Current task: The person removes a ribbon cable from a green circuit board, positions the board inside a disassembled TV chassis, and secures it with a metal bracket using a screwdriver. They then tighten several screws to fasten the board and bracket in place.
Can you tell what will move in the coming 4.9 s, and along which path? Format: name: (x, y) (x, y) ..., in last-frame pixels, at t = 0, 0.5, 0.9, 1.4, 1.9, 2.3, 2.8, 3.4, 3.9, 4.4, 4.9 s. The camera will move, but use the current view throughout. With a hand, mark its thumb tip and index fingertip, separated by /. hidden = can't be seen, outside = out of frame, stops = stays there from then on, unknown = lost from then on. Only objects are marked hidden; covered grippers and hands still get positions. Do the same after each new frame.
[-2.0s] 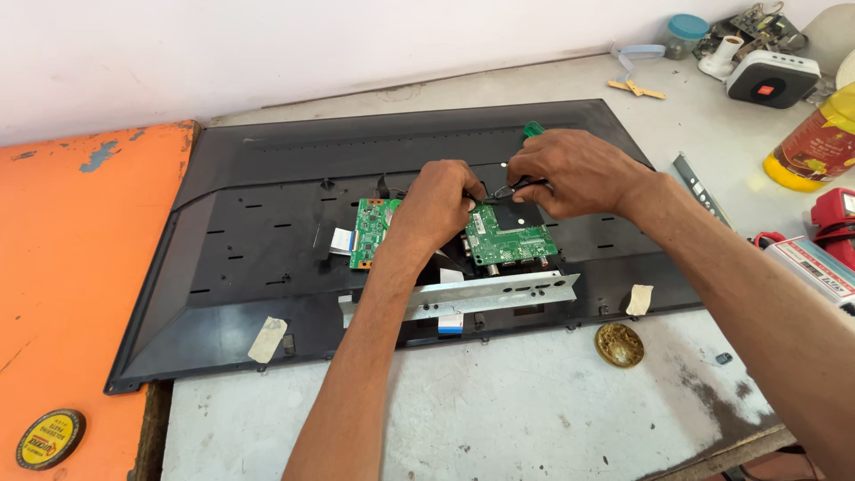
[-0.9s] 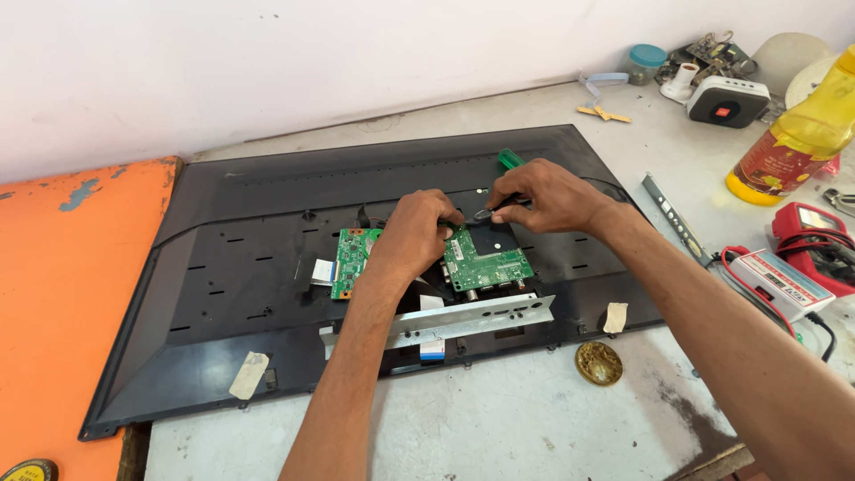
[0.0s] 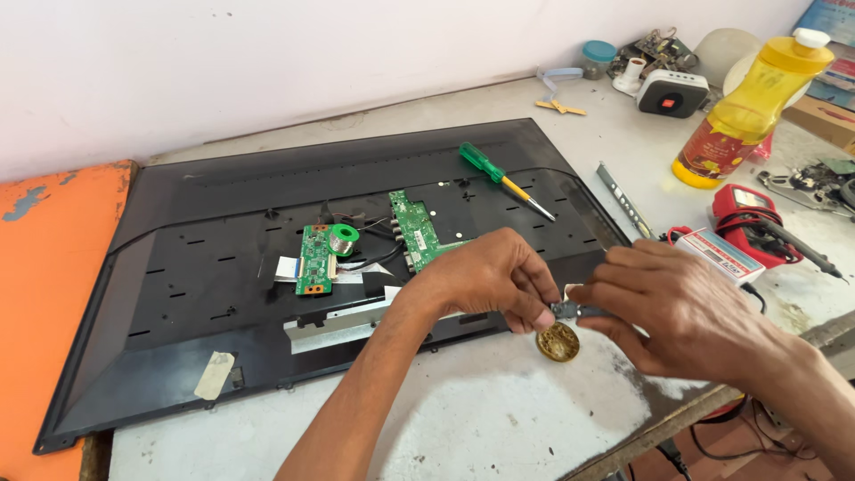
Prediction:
black wire cutters: (577, 310) (675, 276) (515, 232) (462, 218) (455, 216) (453, 217) (454, 216) (450, 217) (461, 213) (520, 426) (547, 420)
left hand: (545, 322)/(552, 304) (545, 350)/(560, 337) (402, 208)/(419, 192) (407, 206)/(425, 194) (410, 213)/(427, 199) (408, 215)/(427, 201) (408, 217)/(427, 200) (406, 219)/(427, 202) (402, 206)/(416, 192) (406, 179)/(423, 166) (542, 438)/(548, 406)
right hand: (588, 331)/(581, 300) (676, 295)/(661, 256) (509, 244)/(506, 221) (465, 227)/(467, 213) (460, 226)/(463, 213) (457, 223)/(460, 213) (458, 220)/(459, 214) (456, 221)/(457, 214) (463, 217)/(463, 206) (526, 437)/(521, 407) (551, 449)/(552, 416)

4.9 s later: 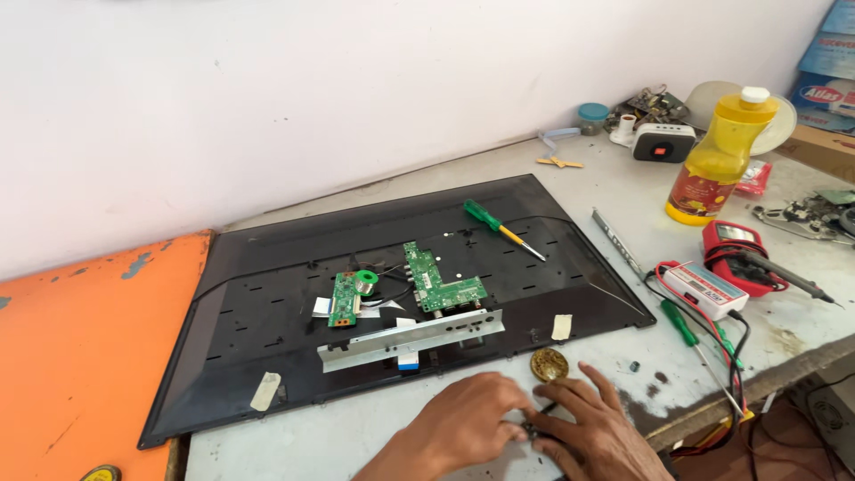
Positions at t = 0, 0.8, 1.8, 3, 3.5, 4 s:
green main circuit board: (445, 273) (444, 264) (441, 240) (457, 248) (452, 245) (449, 241)
left hand: (520, 434)/(525, 407) (429, 277)/(413, 271) (421, 268)/(413, 233) (471, 267)/(437, 219) (433, 273)/(405, 238) (422, 270)/(401, 231)
right hand: (534, 448)/(534, 419) (469, 260)/(478, 235) (476, 253)/(478, 223) (480, 253)/(467, 237) (476, 244)/(459, 229) (476, 238)/(458, 225)

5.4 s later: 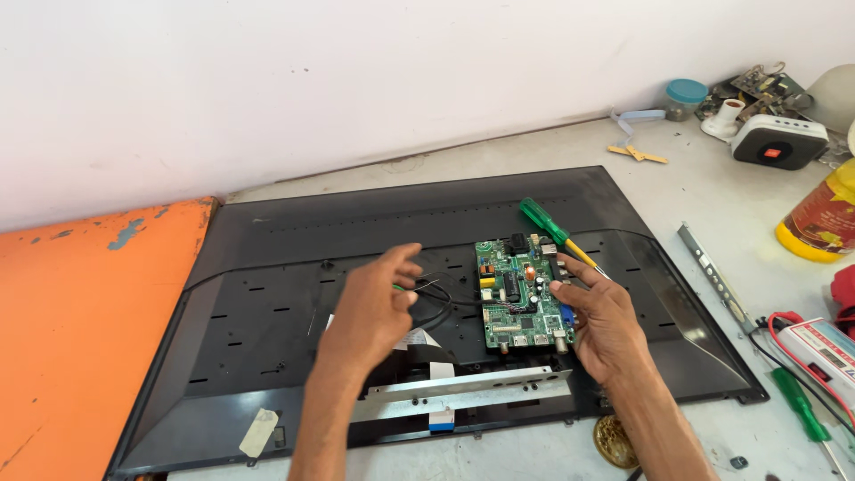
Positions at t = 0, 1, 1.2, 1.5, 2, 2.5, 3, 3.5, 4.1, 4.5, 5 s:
green main circuit board: (522, 293) (509, 298) (515, 293) (516, 291) (523, 273) (511, 294) (511, 296) (511, 302) (512, 301) (513, 303) (512, 309)
green solder wire spool: (399, 286) (387, 272) (411, 424) (404, 445) (393, 479) outside stops
left hand: (407, 299)/(414, 246) (389, 290)/(396, 261) (405, 442)/(431, 415) outside (501, 383)/(493, 355) (481, 290)/(454, 241) (482, 291)/(457, 242) (486, 293)/(459, 243) (485, 297)/(456, 245) (482, 296)/(456, 246) (483, 300)/(459, 253)
right hand: (557, 284)/(555, 256) (543, 286)/(542, 256) (546, 283)/(545, 251) (548, 282)/(550, 243) (555, 269)/(559, 230) (546, 291)/(547, 255) (545, 293)/(547, 260) (542, 297)/(547, 268) (547, 297)/(548, 269) stops

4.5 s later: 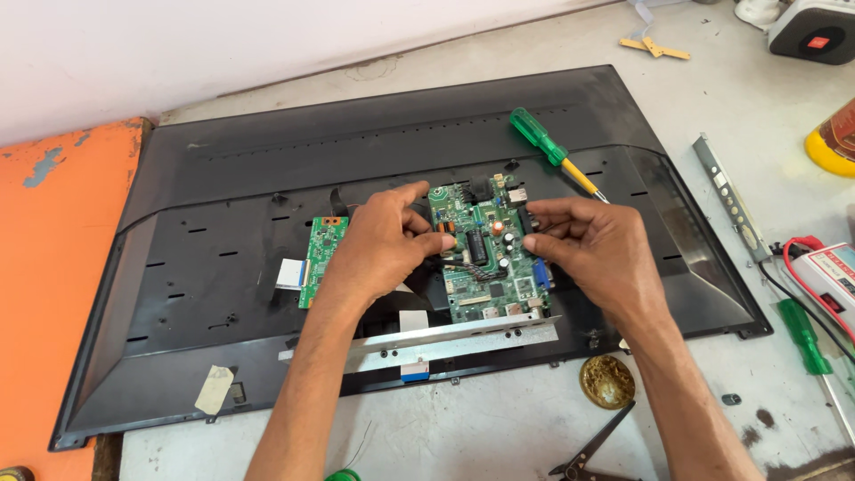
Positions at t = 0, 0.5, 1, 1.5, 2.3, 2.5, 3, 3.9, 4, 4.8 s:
left hand: (451, 245)/(422, 183) (453, 249)/(426, 192) (453, 260)/(436, 222) (449, 250)/(434, 193) (437, 256)/(427, 191) (433, 251)/(429, 182) (436, 253)/(423, 190) stops
right hand: (529, 242)/(530, 208) (526, 249)/(526, 214) (537, 236)/(537, 215) (550, 233)/(535, 211) (531, 234)/(527, 219) (529, 228)/(525, 212) (650, 206)/(650, 188) (768, 278)/(752, 270) (762, 272)/(749, 267) (760, 223)/(763, 215)

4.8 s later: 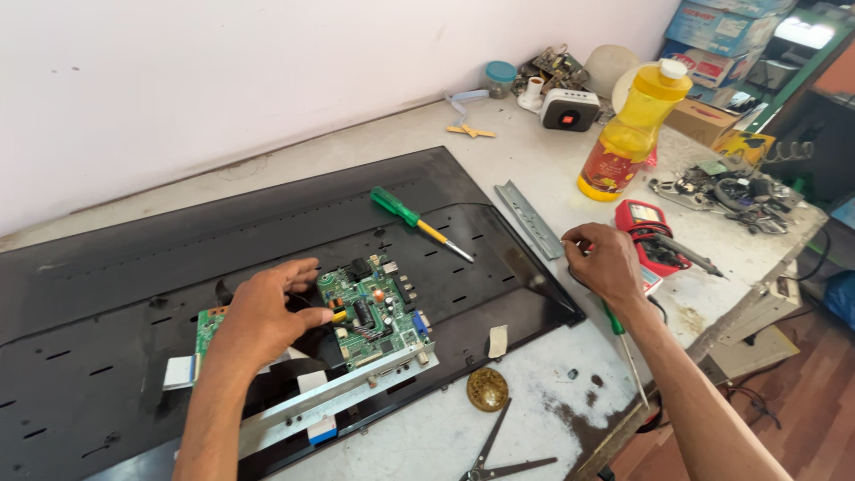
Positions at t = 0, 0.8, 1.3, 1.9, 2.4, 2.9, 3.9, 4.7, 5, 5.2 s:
short perforated metal bracket: (529, 220) (529, 220) (556, 194) (437, 291) (439, 288) (449, 273) (435, 277) (440, 284) stops
left hand: (330, 315)/(312, 261) (343, 303)/(321, 254) (347, 296)/(329, 246) (400, 301)/(390, 245) (399, 305)/(394, 252) (382, 300)/(376, 241) (403, 315)/(394, 257) (362, 289)/(367, 232) (382, 241)/(405, 221) (376, 242)/(399, 235)
right hand: (567, 245)/(568, 239) (563, 240)/(573, 227) (571, 223)/(573, 214) (451, 330)/(451, 316) (450, 332)/(447, 320) (456, 318)/(450, 307) (443, 324)/(433, 305) (447, 354)/(432, 309) (458, 350)/(443, 314) (460, 350)/(445, 319)

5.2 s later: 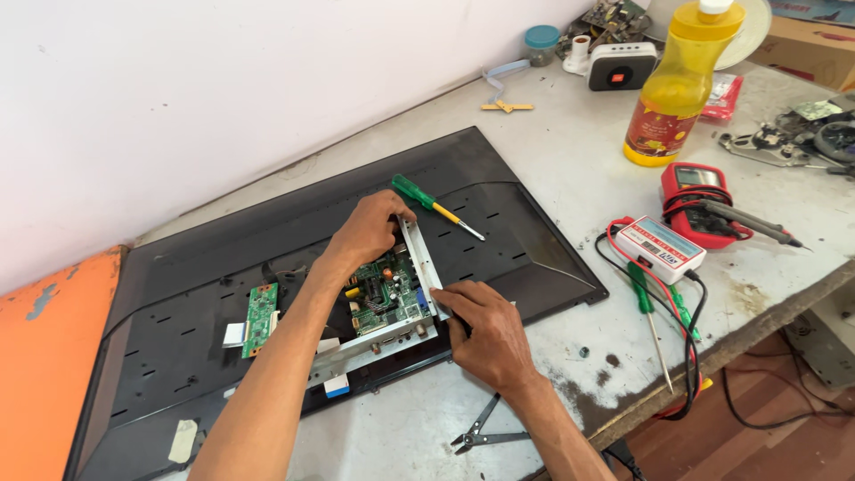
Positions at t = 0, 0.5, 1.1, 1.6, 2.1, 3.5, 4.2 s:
short perforated metal bracket: (423, 266) (423, 264) (417, 266) (412, 272) (403, 277) (420, 272) (419, 266)
left hand: (392, 228)/(413, 219) (390, 222)/(408, 221) (392, 244)/(395, 208) (393, 257)/(398, 221) (397, 260)/(397, 224) (386, 258)/(405, 249) (389, 257)/(403, 240)
right hand: (454, 321)/(435, 293) (441, 325)/(435, 288) (441, 320)/(437, 283) (436, 327)/(429, 293) (437, 328)/(425, 298) (440, 321)/(437, 295) (442, 314)/(438, 305)

